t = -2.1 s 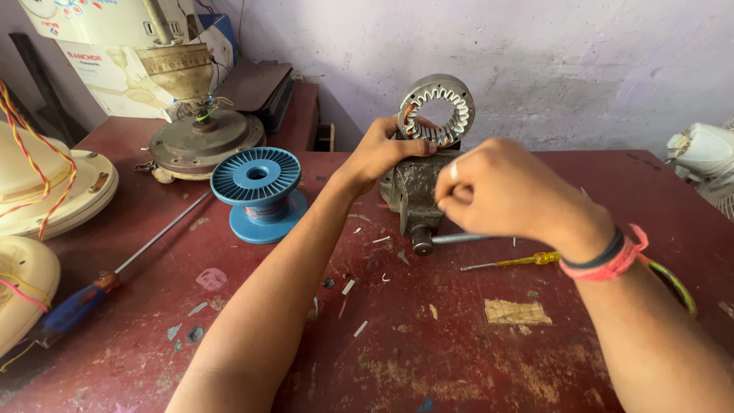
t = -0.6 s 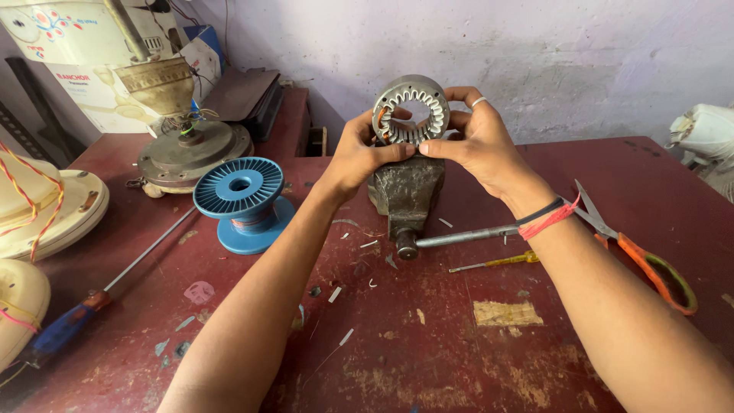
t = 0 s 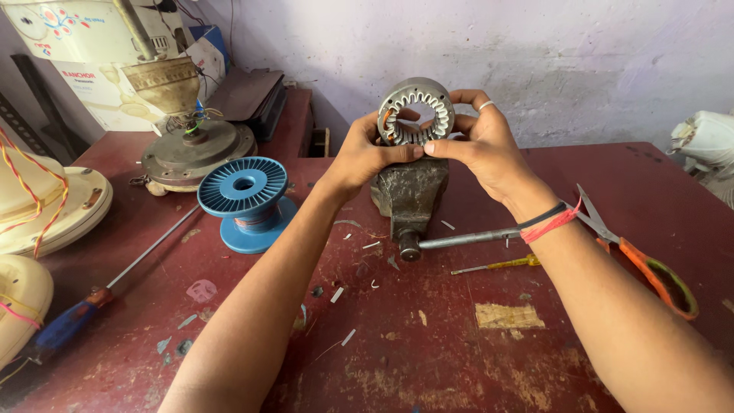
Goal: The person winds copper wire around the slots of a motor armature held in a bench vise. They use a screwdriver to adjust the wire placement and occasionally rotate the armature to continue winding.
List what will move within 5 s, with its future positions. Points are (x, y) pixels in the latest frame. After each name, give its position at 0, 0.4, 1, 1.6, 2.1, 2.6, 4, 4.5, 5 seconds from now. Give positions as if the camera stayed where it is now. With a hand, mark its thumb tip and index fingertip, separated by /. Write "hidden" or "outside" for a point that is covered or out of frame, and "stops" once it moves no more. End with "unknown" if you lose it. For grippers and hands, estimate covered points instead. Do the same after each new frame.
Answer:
thin copper wire: (390, 189) (390, 189) (392, 188) (419, 178) (390, 219) hidden (377, 211) hidden hidden
right hand: (431, 147)/(445, 99) (430, 148)/(446, 110) (432, 146)/(451, 113) (447, 192)/(432, 175) (398, 252)/(418, 255) unknown

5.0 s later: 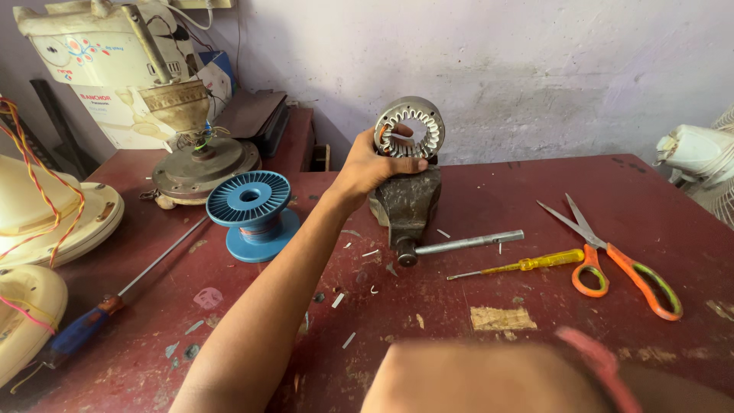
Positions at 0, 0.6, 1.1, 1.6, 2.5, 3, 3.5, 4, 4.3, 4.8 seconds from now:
thin copper wire: hidden (388, 201) (401, 230) (400, 232) (416, 171) (408, 176) (402, 182) (391, 208) (388, 204) (402, 187)
left hand: (424, 167)/(410, 138) (420, 169)/(410, 139) (402, 160)/(410, 139) (409, 171)/(411, 144) (408, 166)/(410, 144) (405, 164)/(408, 143) (405, 153)/(407, 142) (405, 152)/(406, 143) (405, 153)/(409, 135) (401, 158)/(412, 142)
right hand: outside (393, 227)/(383, 225) (425, 163)/(417, 152) (431, 160)/(413, 143) (423, 159)/(425, 154) (410, 170)/(421, 173) (406, 177)/(419, 175) (396, 211)/(393, 208) (402, 193)/(402, 189) (415, 183)/(413, 177)

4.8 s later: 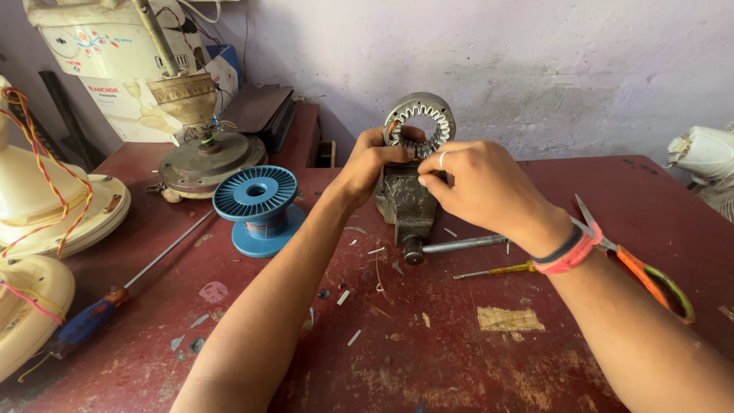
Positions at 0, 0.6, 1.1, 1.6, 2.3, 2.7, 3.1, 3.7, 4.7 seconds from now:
thin copper wire: (411, 184) (426, 180) (438, 190) (430, 198) (430, 225) (399, 279) (414, 238) (411, 193) (402, 274)
left hand: (409, 154)/(421, 138) (425, 163)/(425, 140) (424, 161)/(427, 143) (426, 162)/(427, 144) (429, 163)/(427, 155) (422, 164)/(428, 148) (418, 161)/(421, 145) stops
right hand: (424, 179)/(422, 173) (440, 182)/(436, 176) (448, 188)/(446, 186) (440, 195)/(441, 197) (439, 218)/(445, 225) (420, 279)/(426, 281) (456, 128)/(463, 111) (433, 155)/(440, 113) (434, 155)/(445, 120)

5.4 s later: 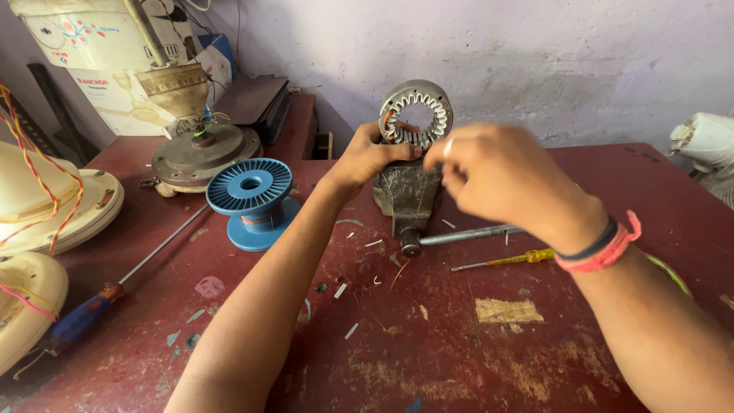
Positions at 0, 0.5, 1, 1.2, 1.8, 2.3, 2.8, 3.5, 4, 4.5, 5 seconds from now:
thin copper wire: (399, 270) (390, 211) (387, 203) (386, 200) (384, 193) (396, 220) (392, 272) (422, 149) (439, 140) (433, 140) (431, 142)
left hand: (415, 151)/(417, 135) (415, 151)/(418, 134) (415, 150)/(418, 135) (413, 149)/(418, 134) (413, 152)/(419, 132) (413, 151)/(421, 134) (428, 152)/(420, 135) (399, 127)/(423, 132) (418, 153)/(419, 134) (409, 143)/(421, 132) (413, 142)/(419, 126)
right hand: (447, 178)/(432, 169) (395, 277)/(416, 281) unknown

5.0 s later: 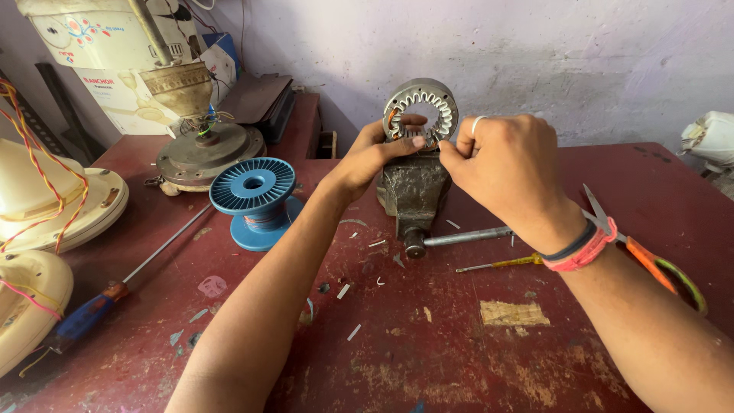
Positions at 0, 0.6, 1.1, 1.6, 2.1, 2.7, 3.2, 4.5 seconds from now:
thin copper wire: (436, 142) (432, 144) (431, 146) (417, 157) (427, 155) (448, 180) (448, 184) (466, 221)
left hand: (418, 142)/(424, 125) (416, 132)/(413, 125) (421, 129)/(414, 113) (422, 126)/(414, 109) (424, 125)/(414, 120) (417, 131)/(427, 128) (426, 155)/(425, 135) (423, 153)/(424, 135)
right hand: (442, 141)/(461, 153) (439, 145)/(459, 154) (436, 144)/(439, 140) (416, 161)/(423, 156) (429, 155)/(433, 148) (444, 143)/(439, 135) (454, 158)/(458, 144) (462, 182)/(463, 180)

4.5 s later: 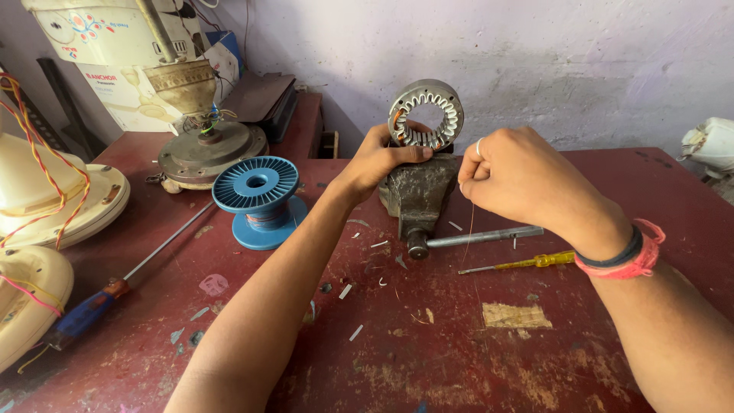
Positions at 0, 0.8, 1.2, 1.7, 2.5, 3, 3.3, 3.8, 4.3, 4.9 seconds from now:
thin copper wire: (471, 224) (386, 266) (423, 166) (409, 183) (405, 197) (400, 199) (396, 202) (401, 222) (407, 234) (380, 328)
left hand: (429, 155)/(429, 136) (427, 151)/(427, 137) (421, 153)/(426, 126) (424, 154)/(425, 115) (424, 155)/(425, 117) (423, 153)/(426, 122) (423, 153)/(427, 125) stops
right hand: (469, 184)/(469, 183) outside (438, 150)/(442, 151) (436, 141)/(444, 100) (436, 149)/(449, 109) (459, 145)/(466, 146) (419, 244)/(391, 221) (418, 239)/(422, 240) (417, 243)/(442, 249) (400, 341)/(424, 335)

